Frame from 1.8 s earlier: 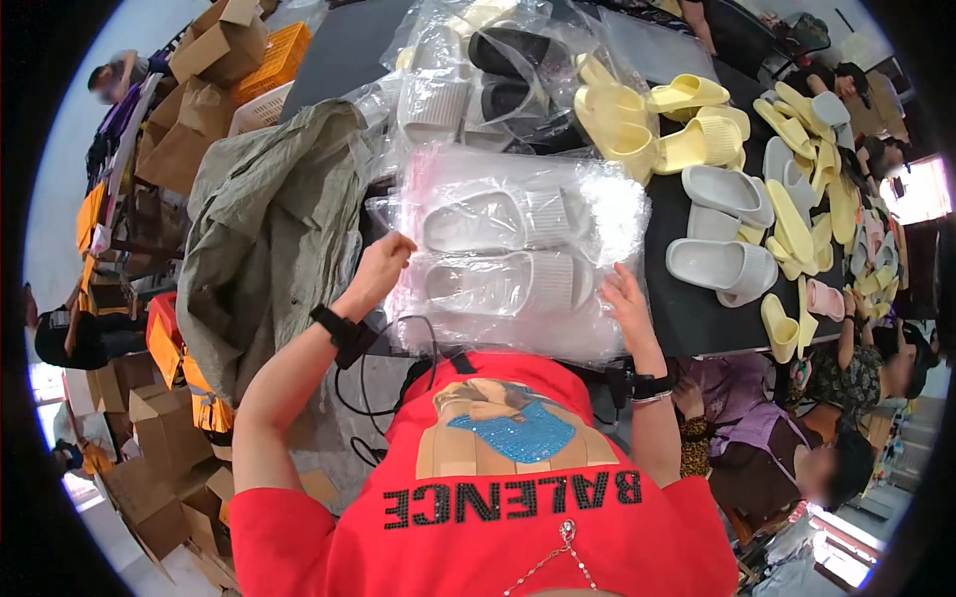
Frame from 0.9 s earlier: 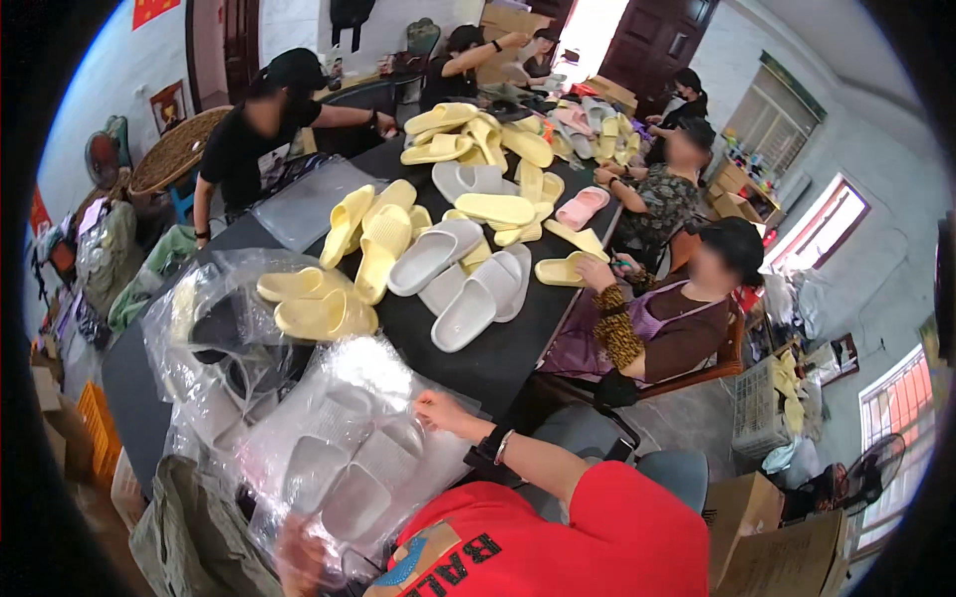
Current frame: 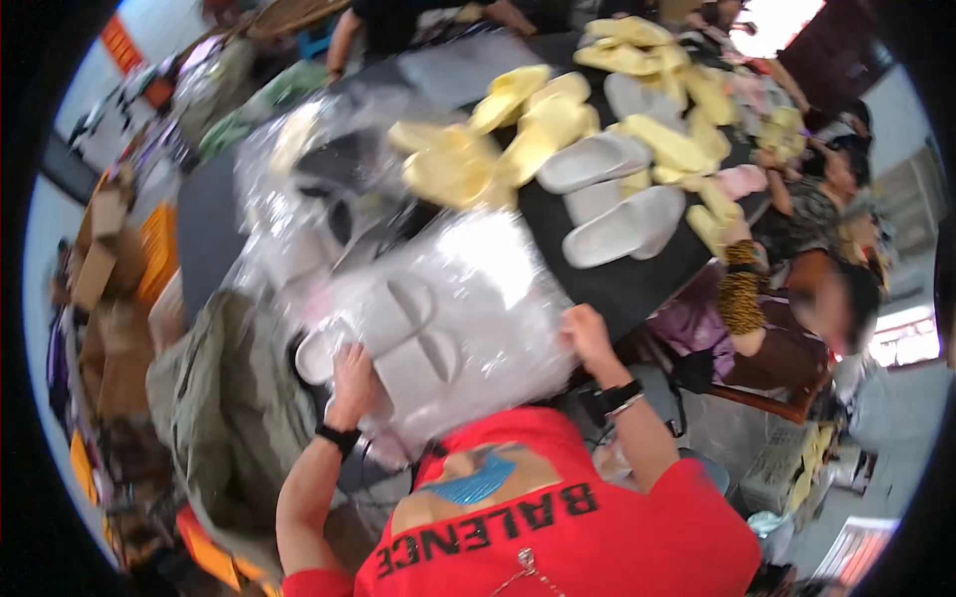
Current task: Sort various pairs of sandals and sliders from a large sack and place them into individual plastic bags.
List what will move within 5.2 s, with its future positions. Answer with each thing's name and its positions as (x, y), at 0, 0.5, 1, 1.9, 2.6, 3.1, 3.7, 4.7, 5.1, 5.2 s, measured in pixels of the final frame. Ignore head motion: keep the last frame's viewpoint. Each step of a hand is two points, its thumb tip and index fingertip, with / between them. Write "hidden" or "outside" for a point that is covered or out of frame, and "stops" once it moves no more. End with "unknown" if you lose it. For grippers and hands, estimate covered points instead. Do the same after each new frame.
pair of light grey slides: (382, 346) (198, 379) (444, 343) (431, 301) (425, 331) (519, 279) (611, 119) stops
clear plastic bag: (448, 321) (429, 337) (445, 341) (445, 341) (445, 341) (445, 341) (445, 341) hidden hidden hidden
left hand: (370, 370)/(369, 358) (198, 409)/(191, 394) (441, 356)/(443, 342) (427, 318)/(428, 301) (414, 352)/(423, 332) (441, 330)/(437, 296) (357, 373)/(336, 351) (347, 385)/(323, 375) stops
right hand: (568, 313)/(563, 319) (546, 324)/(545, 321) (523, 314)/(514, 292) (494, 403)/(479, 359) (501, 358)/(498, 309) (580, 311)/(576, 272) (537, 303)/(554, 264) (512, 334)/(538, 297) stops

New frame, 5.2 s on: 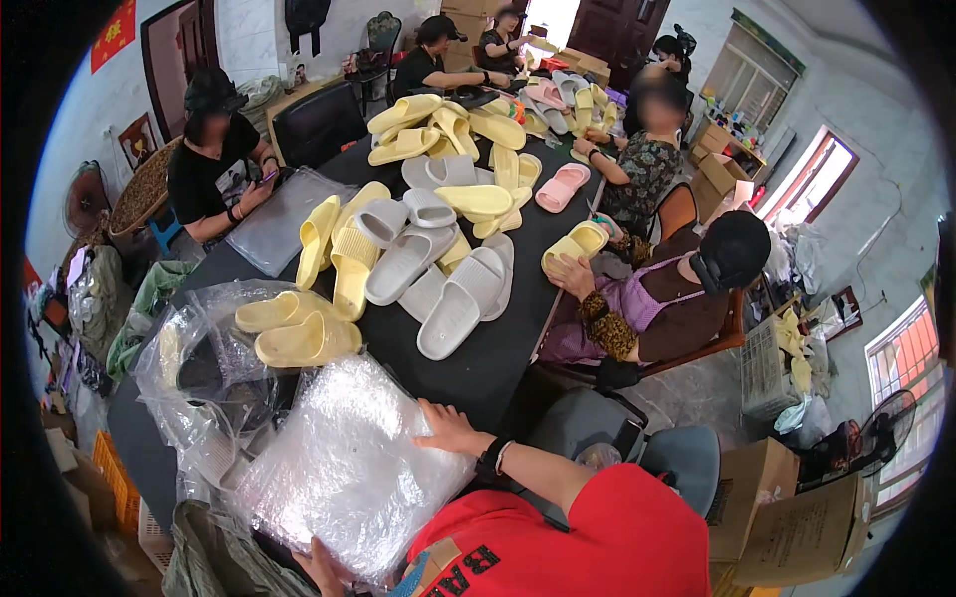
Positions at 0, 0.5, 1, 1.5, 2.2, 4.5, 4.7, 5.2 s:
right hand: (417, 443)/(425, 399) (418, 443)/(425, 398) (419, 442)/(427, 400) (419, 442)/(427, 400) (418, 442)/(427, 398) (413, 438)/(421, 399) (417, 435)/(413, 385) (430, 505)/(396, 485)

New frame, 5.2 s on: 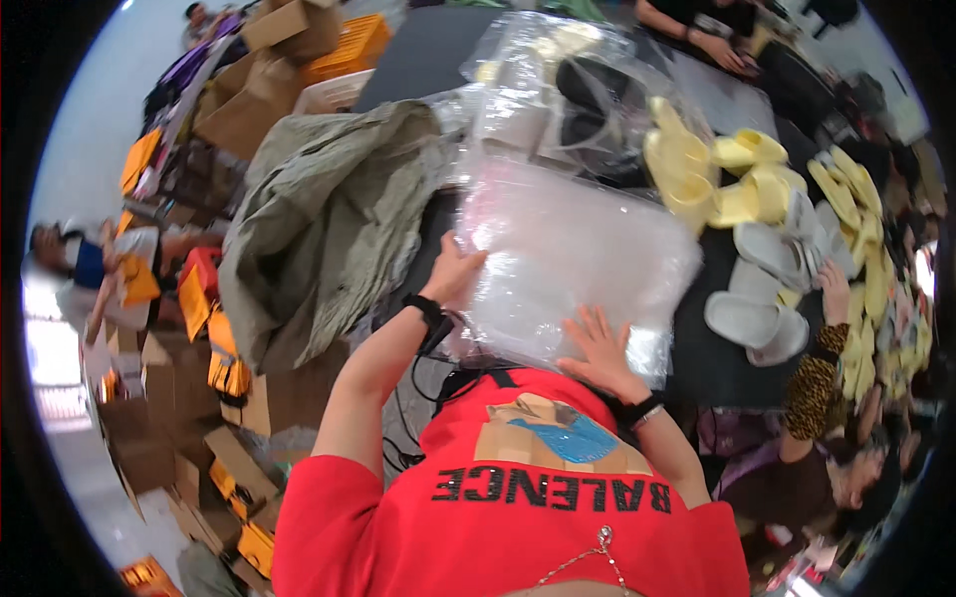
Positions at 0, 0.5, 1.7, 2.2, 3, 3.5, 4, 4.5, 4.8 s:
pair of yellow slides: hidden hidden hidden hidden hidden (266, 208) (540, 236) (561, 276) (561, 276)
clear plastic bag: hidden hidden hidden hidden hidden (264, 212) (522, 250) (552, 278) (551, 274)
left hand: (483, 253)/(449, 232) (385, 240)/(381, 230) unknown
right hand: (562, 364)/(570, 322) (563, 362)/(572, 319) (505, 328)/(539, 297) (489, 324)/(530, 297) (481, 311)/(516, 281) (483, 321)/(509, 285) (644, 276)/(604, 260) (620, 307)/(626, 291) (632, 308)/(640, 292)

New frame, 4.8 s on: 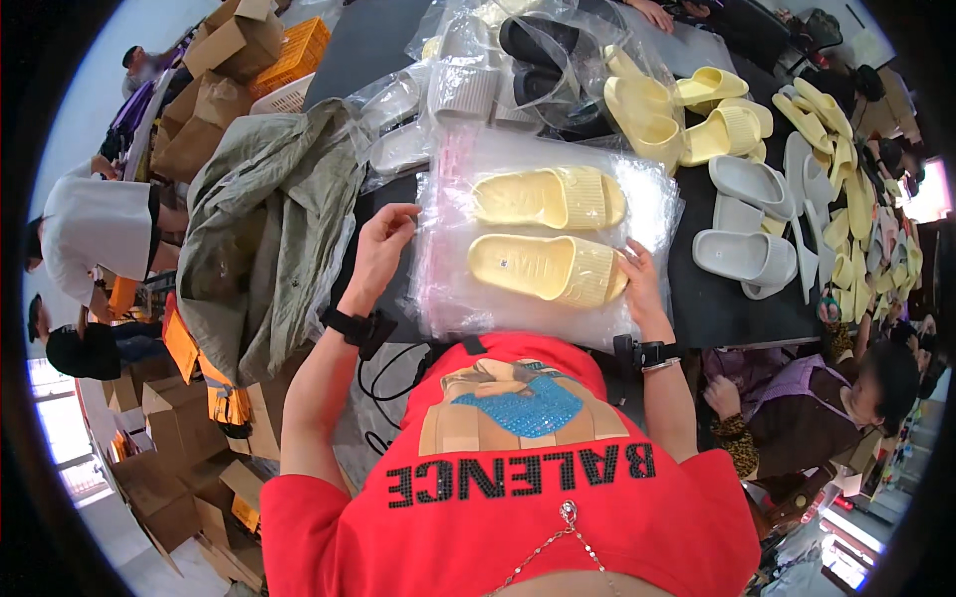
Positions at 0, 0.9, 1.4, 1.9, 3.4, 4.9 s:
pair of yellow slides: (548, 234) (548, 234) (540, 225) (525, 229) (351, 214) (469, 214)
clear plastic bag: (530, 236) (526, 238) (532, 233) (537, 239) (541, 232) (560, 237)
left hand: (413, 225)/(417, 211) (412, 253)/(420, 242) (485, 249)/(501, 211) (519, 238)/(523, 227) (338, 216)/(335, 210) (462, 223)/(467, 211)
right hand: (619, 259)/(624, 241) (626, 271)/(626, 256) (611, 261)/(614, 251) (620, 261)/(620, 257) (642, 201)/(643, 202) (613, 311)/(612, 301)

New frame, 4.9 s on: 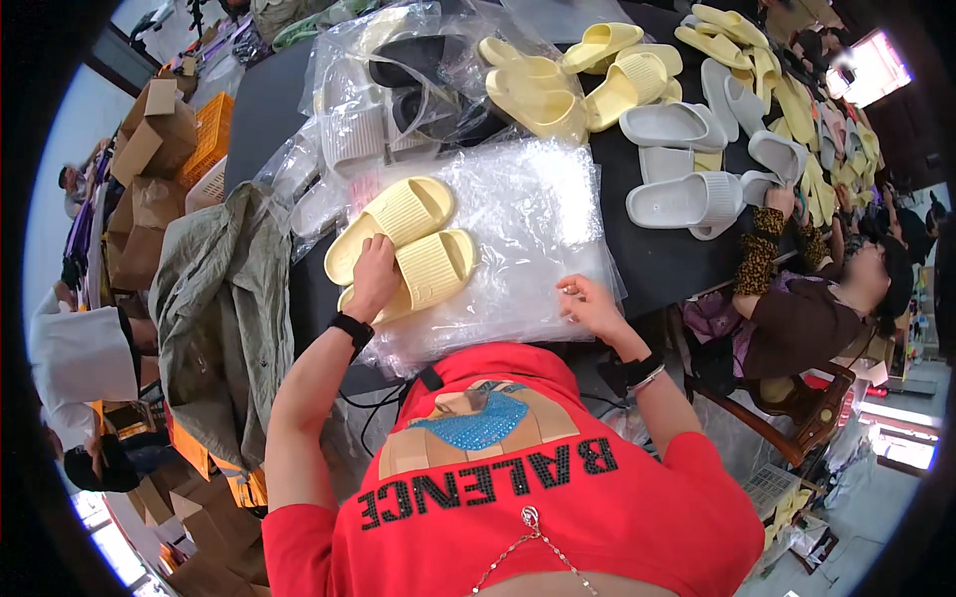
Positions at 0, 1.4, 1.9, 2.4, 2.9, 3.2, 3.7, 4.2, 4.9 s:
pair of yellow slides: (400, 249) (477, 248) (681, 97) stops
left hand: (391, 263)/(392, 250) (474, 245)/(476, 239) (546, 240)/(571, 224) (364, 276)/(339, 271) (396, 297)/(363, 266) (299, 293)/(297, 284) (242, 344)/(240, 342) (240, 344)/(236, 344) (232, 341)/(229, 342)
right hand: (561, 300)/(558, 291) (542, 316)/(548, 281) (539, 316)/(543, 282) (587, 244)/(613, 222) (518, 291)/(524, 233) (494, 318)/(492, 263) (513, 318)/(508, 260) (517, 333)/(522, 275) (501, 335)/(513, 282)

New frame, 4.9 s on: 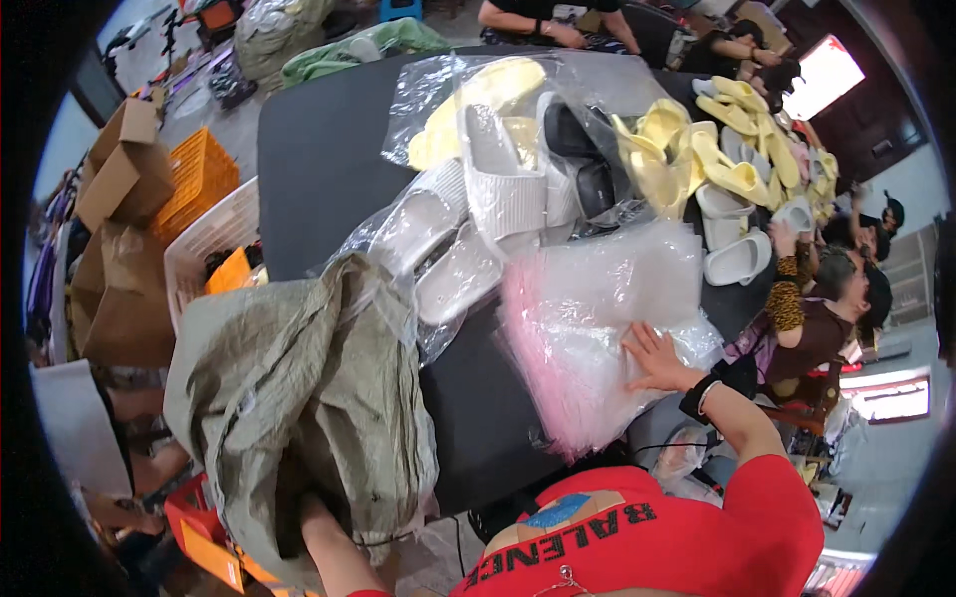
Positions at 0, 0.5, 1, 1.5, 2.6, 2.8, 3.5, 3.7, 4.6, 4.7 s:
pair of light grey slides: hidden hidden (358, 462) (456, 432) (471, 402) (532, 404) (444, 388) (455, 388) (607, 368) (624, 355)
clear plastic bag: hidden hidden (355, 473) (448, 426) (456, 409) (517, 411) (521, 384) (533, 384) (661, 321) (661, 322)
bagged pair of black slides: hidden hidden (357, 541) (512, 509) stops
left hand: (266, 446)/(259, 448) (278, 483)/(268, 489) (435, 495)/(421, 505) (581, 479)/(562, 446) (365, 446)/(353, 434) (420, 444)/(400, 429) (384, 386)/(375, 374) (423, 372)/(409, 364) (583, 363)/(569, 332) (620, 384)/(598, 335)
right hand: (628, 390)/(626, 341) (617, 384)/(610, 333) (615, 379)/(608, 329) (616, 379)/(608, 329) (635, 351)/(626, 323) (648, 346)/(632, 321) (624, 370)/(614, 315) (619, 377)/(607, 315) (704, 297)/(703, 249) (709, 296)/(704, 255)

